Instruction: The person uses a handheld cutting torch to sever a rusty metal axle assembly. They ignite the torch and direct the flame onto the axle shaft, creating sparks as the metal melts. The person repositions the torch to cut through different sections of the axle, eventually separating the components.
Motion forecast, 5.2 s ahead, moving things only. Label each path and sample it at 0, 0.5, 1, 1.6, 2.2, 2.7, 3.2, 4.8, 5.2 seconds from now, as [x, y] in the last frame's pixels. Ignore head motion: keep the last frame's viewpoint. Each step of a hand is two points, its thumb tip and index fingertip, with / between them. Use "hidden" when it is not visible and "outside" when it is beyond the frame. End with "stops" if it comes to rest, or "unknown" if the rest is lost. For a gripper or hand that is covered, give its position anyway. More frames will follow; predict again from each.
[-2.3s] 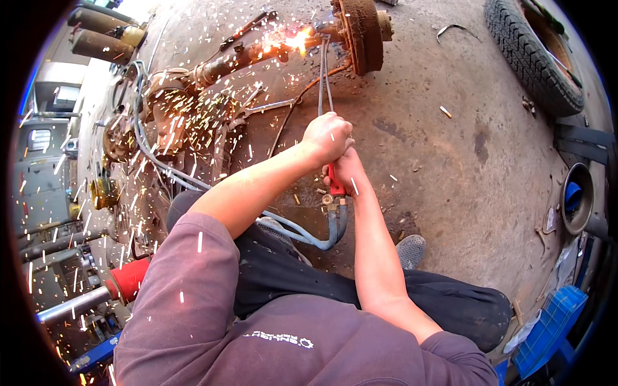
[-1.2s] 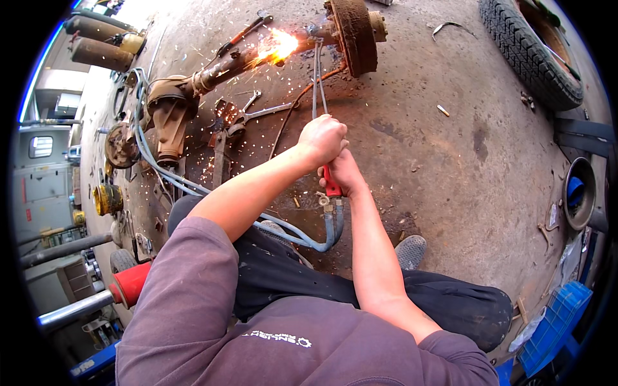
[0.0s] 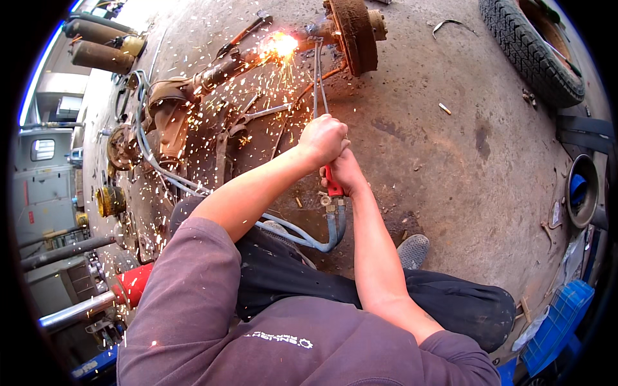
cutting torch with red handle: [326, 140] [329, 126] [330, 138] [332, 138] [328, 141] [327, 139] [327, 139] [323, 138] [318, 138]
blue-grey twin gas hoses: [193, 188] [214, 194] [216, 191] [219, 191] [214, 193] stops
left hand: [346, 145]/[336, 140] [249, 259]/[246, 227] [232, 304]/[208, 290] [350, 145]/[347, 123] [344, 145]/[343, 134] [344, 143]/[342, 135] [344, 143]/[342, 135] [341, 141]/[340, 134] [337, 143]/[336, 135]

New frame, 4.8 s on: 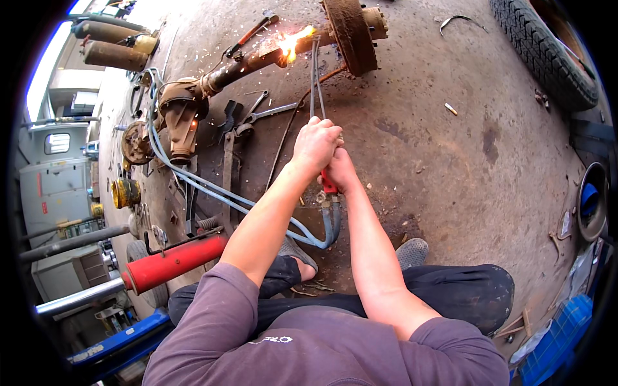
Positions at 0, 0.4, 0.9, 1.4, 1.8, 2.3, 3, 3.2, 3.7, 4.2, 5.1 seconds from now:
cutting torch with red handle: [322, 139] [317, 139] [314, 139] [310, 138] [306, 138] [297, 139] stops
blue-grey twin gas hoses: [214, 191] [214, 191] [212, 189] [211, 188] [209, 186] [206, 187] [199, 184] stops
left hand: [339, 142]/[338, 135] [335, 144]/[334, 136] [331, 144]/[331, 137] [327, 145]/[328, 136] [323, 146]/[325, 138] [314, 149]/[316, 140] [310, 149]/[313, 140] [308, 149]/[310, 140] [304, 148]/[307, 140] [309, 147]/[311, 139] [311, 150]/[314, 140]
right hand: [318, 152]/[315, 156] [314, 152]/[311, 157] [310, 152]/[307, 158] [306, 151]/[305, 159] [302, 152]/[300, 161] [293, 152]/[291, 158] [291, 151]/[286, 156] [288, 151]/[283, 155] [285, 150]/[280, 153] [289, 150]/[284, 154] [291, 154]/[288, 160]

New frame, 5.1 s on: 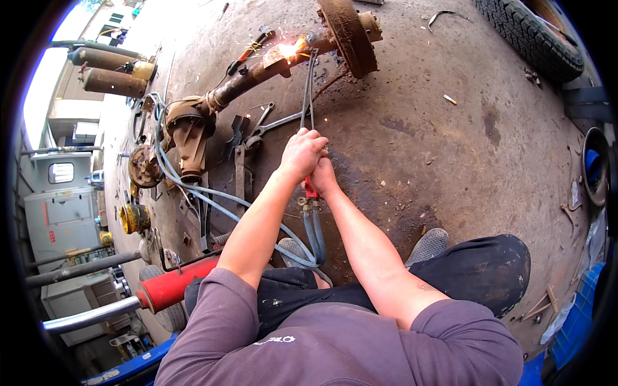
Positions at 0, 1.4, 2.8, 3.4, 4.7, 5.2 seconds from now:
cutting torch with red handle: [307, 144] [307, 143] [312, 89] hidden [303, 104] [304, 102]
blue-grey twin gas hoses: [212, 197] [210, 197] [208, 207] [247, 159] [240, 171] [245, 173]
left hand: [324, 153]/[325, 143] [324, 151]/[323, 146] [338, 108]/[337, 101] [308, 210]/[334, 186] [268, 106]/[278, 109] [293, 115]/[288, 107]
right hand: [304, 160]/[302, 166] [304, 157]/[301, 162] [318, 119]/[316, 115] unknown

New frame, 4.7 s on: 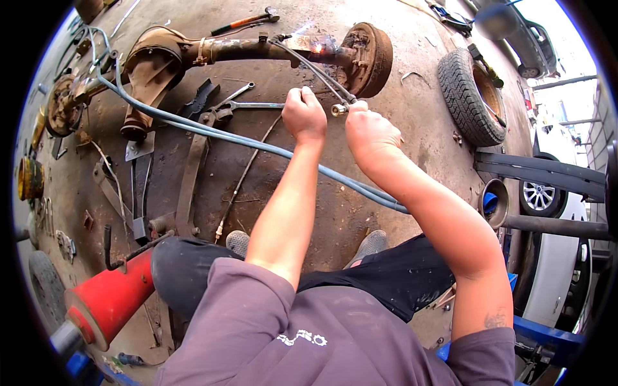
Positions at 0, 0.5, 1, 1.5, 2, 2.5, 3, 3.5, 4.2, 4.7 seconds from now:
blue-grey twin gas hoses: [237, 139] [229, 144] [226, 151] [228, 146] stops
left hand: [306, 87]/[306, 94] [339, 108]/[328, 98] [347, 103]/[339, 92] [351, 98]/[345, 91] [349, 96]/[345, 92] [354, 94]/[347, 94] stops

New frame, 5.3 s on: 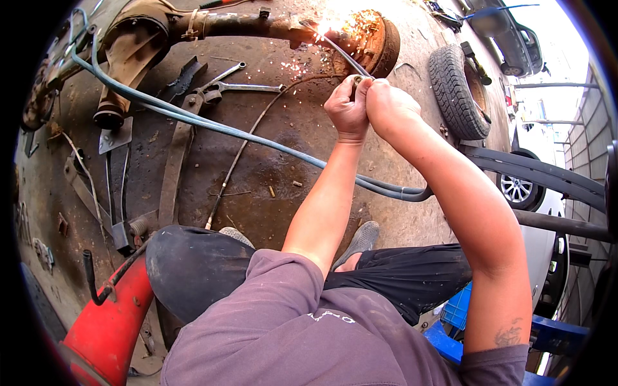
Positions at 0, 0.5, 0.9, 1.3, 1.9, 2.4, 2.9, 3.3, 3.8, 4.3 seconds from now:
cutting torch with red handle: [369, 80] [369, 79] [370, 77] [370, 76] [370, 75] [368, 74] [368, 71] [407, 80] [437, 117] [459, 86]
blue-grey twin gas hoses: [224, 128] [227, 129] [225, 128] [225, 127] [225, 128] [223, 128] [226, 127] [278, 98] [291, 76] [359, 20]
left hand: [369, 80]/[362, 79] [370, 79]/[361, 78] [370, 78]/[360, 77] [370, 76]/[360, 75] [371, 75]/[360, 73] [370, 74]/[359, 73] [366, 72]/[368, 67] [416, 92]/[415, 88] [451, 172]/[433, 133] [486, 192]/[454, 173]
right hand: [372, 95]/[382, 96] [374, 96]/[384, 96] [371, 95]/[382, 95] [373, 92]/[382, 92] [375, 93]/[382, 91] [372, 93]/[379, 91] [375, 88]/[378, 87] [403, 98]/[404, 95] [434, 125]/[431, 143] [476, 82]/[468, 93]

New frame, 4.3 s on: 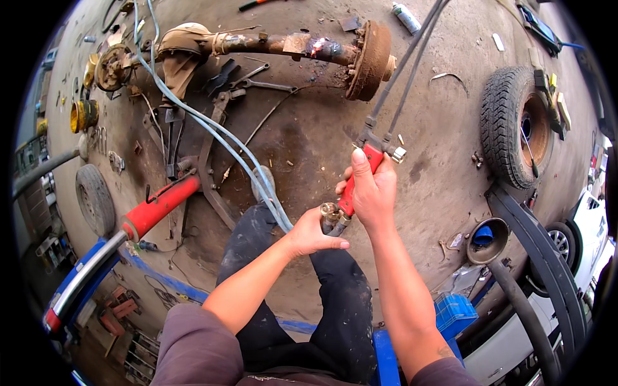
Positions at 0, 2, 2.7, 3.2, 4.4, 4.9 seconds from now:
cutting torch with red handle: [378, 143] [314, 48] [285, 86] [278, 93] [283, 86] [243, 131]
blue-grey twin gas hoses: [214, 130] [211, 88] [197, 104] [197, 105] [195, 95] [196, 94]
left hand: [348, 247]/[345, 216] [374, 129]/[360, 121] [345, 167]/[334, 161] [339, 171]/[329, 166] [345, 155]/[339, 147] [249, 129]/[231, 113]
right hand: [359, 152]/[358, 158] [303, 51]/[312, 65] [283, 64]/[292, 79] [279, 75]/[287, 86] [264, 97]/[281, 104] [258, 147]/[263, 136]

